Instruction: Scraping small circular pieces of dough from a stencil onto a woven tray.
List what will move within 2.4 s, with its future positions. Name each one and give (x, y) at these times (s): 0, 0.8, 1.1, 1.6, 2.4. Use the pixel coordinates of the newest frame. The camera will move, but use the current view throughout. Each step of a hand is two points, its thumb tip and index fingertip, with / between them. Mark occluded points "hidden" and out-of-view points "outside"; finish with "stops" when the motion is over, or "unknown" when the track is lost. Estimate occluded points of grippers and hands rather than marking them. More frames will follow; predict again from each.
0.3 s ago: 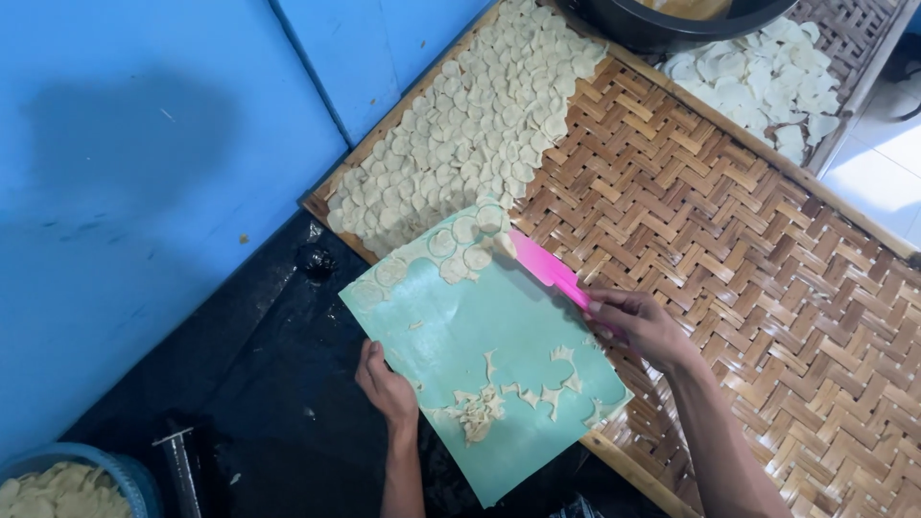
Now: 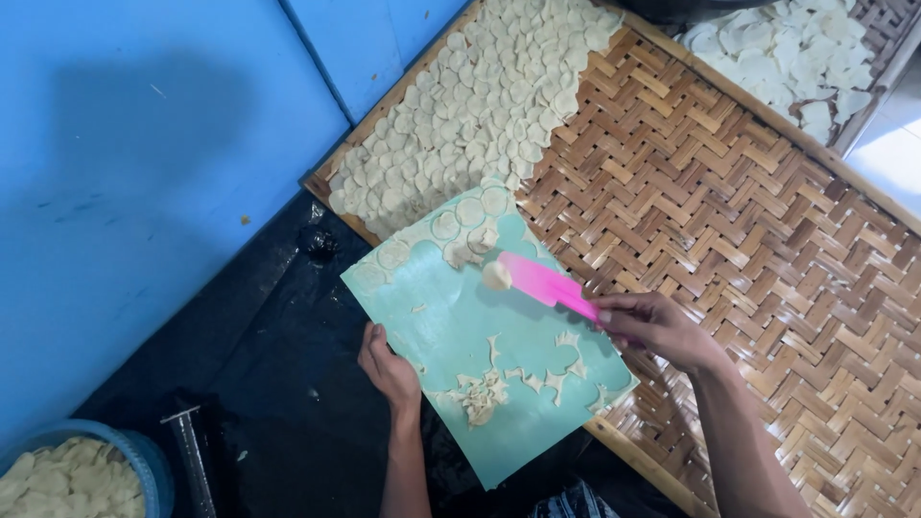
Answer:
pink plastic spatula: (548, 288) (614, 138) (613, 118) (646, 106) (550, 225)
small round dough piece: (497, 276) (574, 106) (574, 83) hidden hidden
right hand: (607, 320)/(590, 309) (640, 187)/(631, 176) (632, 156)/(625, 151) (663, 163)/(662, 141) (577, 268)/(575, 247)

